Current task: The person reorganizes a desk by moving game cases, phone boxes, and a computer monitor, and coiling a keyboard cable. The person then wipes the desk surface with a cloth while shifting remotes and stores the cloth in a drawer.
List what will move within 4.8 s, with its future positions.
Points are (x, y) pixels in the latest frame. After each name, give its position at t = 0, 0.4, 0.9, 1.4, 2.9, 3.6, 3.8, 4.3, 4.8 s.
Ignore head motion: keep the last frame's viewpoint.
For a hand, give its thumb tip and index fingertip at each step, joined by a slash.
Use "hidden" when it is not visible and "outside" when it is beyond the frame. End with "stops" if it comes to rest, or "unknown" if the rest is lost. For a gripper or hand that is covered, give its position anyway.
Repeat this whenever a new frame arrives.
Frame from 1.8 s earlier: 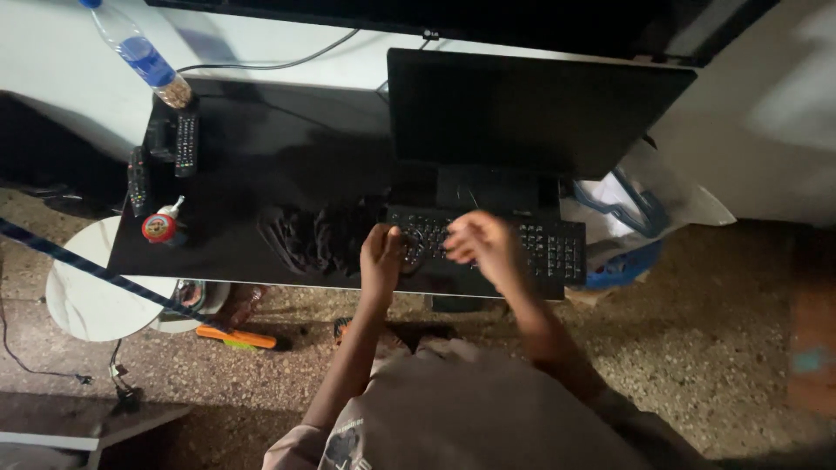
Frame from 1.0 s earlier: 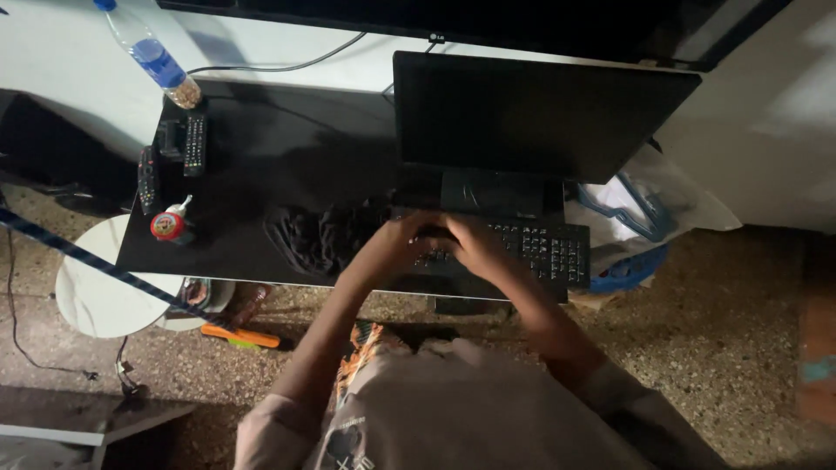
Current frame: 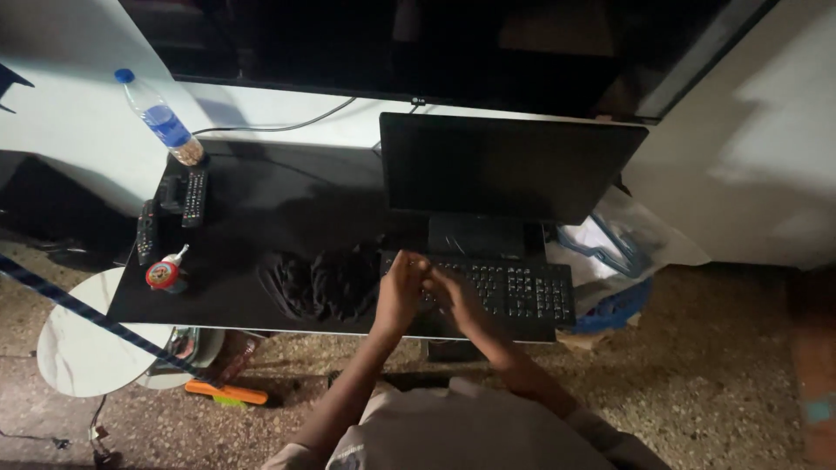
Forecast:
black keyboard cable: (426, 290) (412, 279) (419, 288) (417, 301) (408, 291) (410, 297) (405, 293) (414, 281) (454, 299)
left hand: (421, 264)/(423, 265) (422, 261)/(399, 263) (406, 255)/(400, 267) (432, 278)/(423, 269) (398, 261)/(396, 260) (411, 277)/(415, 272) (415, 282)/(403, 277) (407, 255)/(402, 267) (449, 267)/(454, 263)
right hand: (436, 274)/(424, 273) (430, 277)/(429, 271) (429, 281)/(417, 270) (415, 296)/(418, 292) (396, 295)/(398, 286) (408, 295)/(398, 273) (412, 294)/(403, 277) (421, 283)/(419, 269) (454, 300)/(449, 288)

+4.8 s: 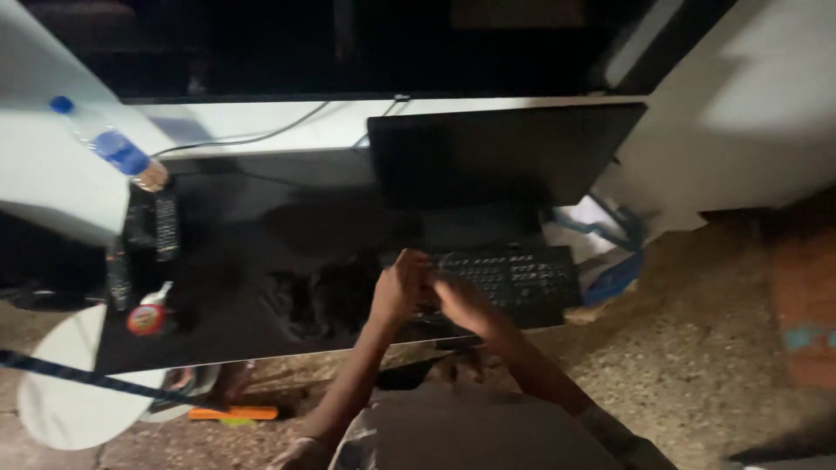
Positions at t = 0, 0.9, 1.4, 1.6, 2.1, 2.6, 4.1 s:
black keyboard cable: (427, 292) (439, 270) (456, 241) (457, 234) (468, 245) (469, 239) (481, 233)
left hand: (416, 263)/(421, 257) (411, 249)/(422, 253) (460, 206)/(460, 200) (443, 192)/(443, 187) (455, 218)/(463, 212) (477, 239)/(465, 209) (484, 235)/(476, 206)
right hand: (429, 293)/(422, 282) (453, 263)/(452, 257) (461, 248)/(455, 235) (473, 228)/(467, 223) (476, 208)/(476, 222) (478, 210)/(480, 226) (468, 239)/(468, 223)

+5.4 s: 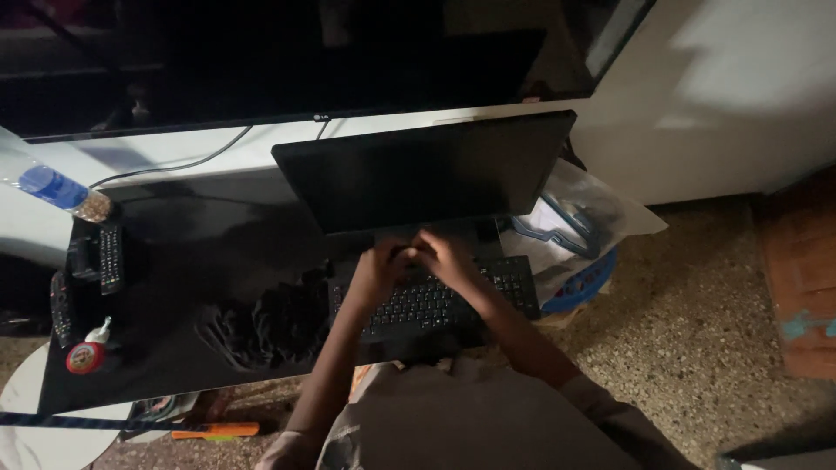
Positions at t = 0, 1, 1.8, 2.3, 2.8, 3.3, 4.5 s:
black keyboard cable: (409, 258) (422, 268) (411, 243) (423, 249) (421, 253) (440, 252) (400, 285)
black cloth: (265, 325) (265, 325) (265, 325) (265, 325) (265, 325) (265, 325) (204, 306)
left hand: (412, 251)/(407, 247) (416, 264)/(421, 251) (408, 253)/(398, 241) (406, 237)/(417, 230) (413, 260)/(413, 254) (436, 277)/(425, 248) (239, 313)/(251, 300)
right hand: (409, 254)/(413, 244) (420, 268)/(423, 260) (426, 238)/(432, 235) (431, 241)/(422, 238) (428, 248)/(432, 236) (443, 253)/(455, 231) (257, 308)/(269, 272)

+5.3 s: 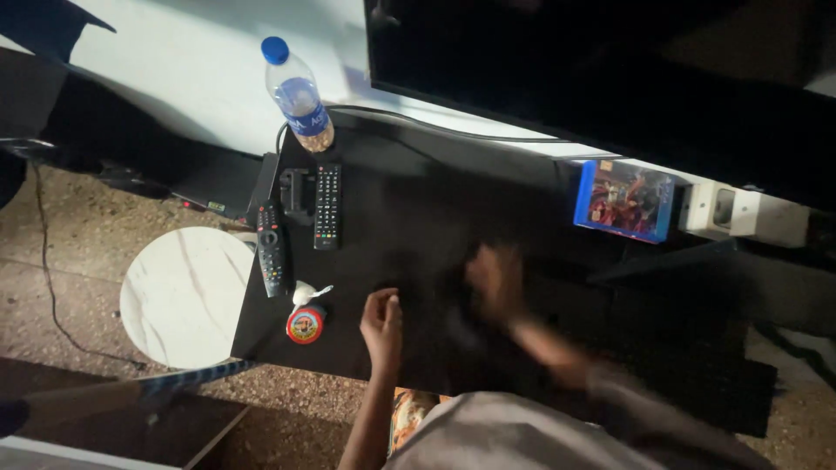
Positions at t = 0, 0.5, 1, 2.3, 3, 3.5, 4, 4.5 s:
black cloth: (478, 303) (428, 289) (455, 237) (422, 308) (438, 267) (432, 273) (437, 184) (427, 322)
small jar with red lid: (306, 325) (306, 325) (306, 325) (576, 224) (584, 244) stops
left hand: (393, 297)/(395, 293) (386, 307)/(391, 304) (398, 325)/(402, 323) (429, 338)/(431, 334) (384, 311)/(386, 306) (387, 316)/(391, 313) (406, 338)/(406, 332) (392, 345)/(394, 340)
right hand: (468, 269)/(473, 250) (408, 338)/(403, 314) (417, 285)/(418, 263) (564, 217)/(589, 198) (475, 224)/(472, 226) (429, 295)/(442, 268) (425, 200)/(431, 174) (407, 322)/(407, 300)

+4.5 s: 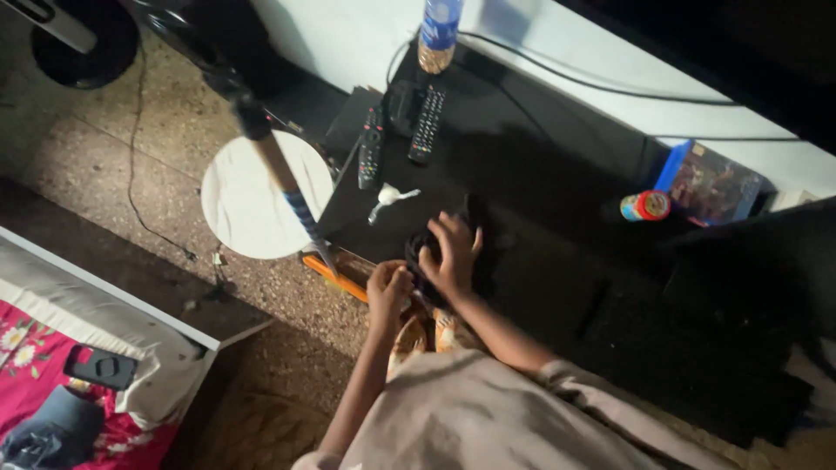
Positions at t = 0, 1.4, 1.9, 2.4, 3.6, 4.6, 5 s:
black cloth: (441, 255) (424, 242) (465, 130) (492, 154) (467, 291) (454, 277) (388, 181)
rectangular black remote: (427, 123) (427, 123) (427, 123) (427, 123) (349, 148) (383, 167) (399, 168)
left hand: (403, 270)/(406, 267) (386, 235)/(390, 231) (362, 254)/(367, 251) (396, 197)/(392, 192) (347, 200)/(347, 202) (364, 192)/(386, 204) (380, 203)/(401, 203)
right hand: (423, 250)/(429, 227) (396, 273)/(406, 241) (427, 136)/(462, 102) (488, 150)/(497, 129) (467, 282)/(482, 259) (458, 271)/(476, 246) (381, 215)/(390, 191)

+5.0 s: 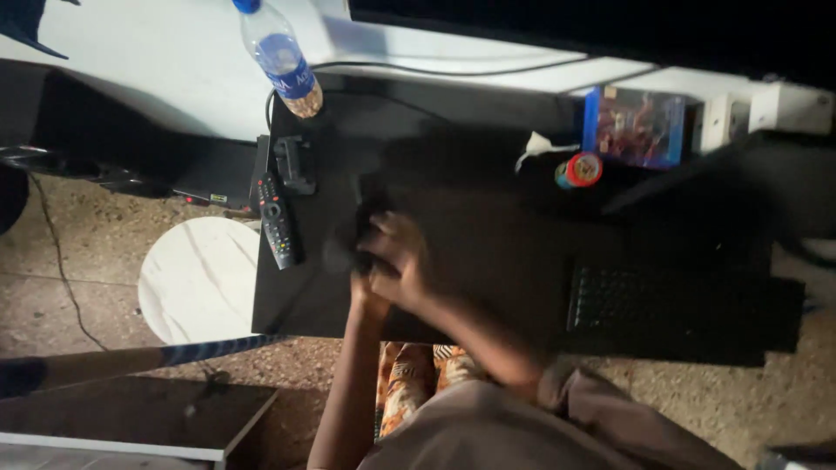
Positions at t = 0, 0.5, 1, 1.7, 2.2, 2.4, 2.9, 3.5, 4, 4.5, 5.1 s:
black cloth: (366, 238) (420, 267) (444, 258) (451, 274) (449, 277) (444, 221) (505, 279) (485, 238) (480, 278) (462, 267) (387, 206)
rectangular black remote: (371, 222) (412, 238) (436, 246) (440, 238) (431, 258) (450, 282) (395, 229) (525, 112) (556, 89) (563, 76) (563, 76)
left hand: (365, 253)/(385, 243) (408, 272)/(424, 261) (427, 279)/(445, 270) (408, 259)/(436, 244) (378, 286)/(422, 255) (413, 289)/(430, 265) (390, 239)/(382, 224) (505, 143)/(495, 106) (515, 105)/(528, 91) (470, 150)/(466, 134) (353, 258)/(331, 244)
right hand: (374, 274)/(372, 248) (425, 297)/(428, 270) (445, 301)/(454, 273) (454, 294)/(450, 271) (435, 316)/(433, 299) (433, 221)/(435, 199) (496, 280)/(508, 249) (454, 252)/(449, 224) (467, 303)/(461, 271) (441, 276)/(439, 250) (392, 232)/(380, 198)

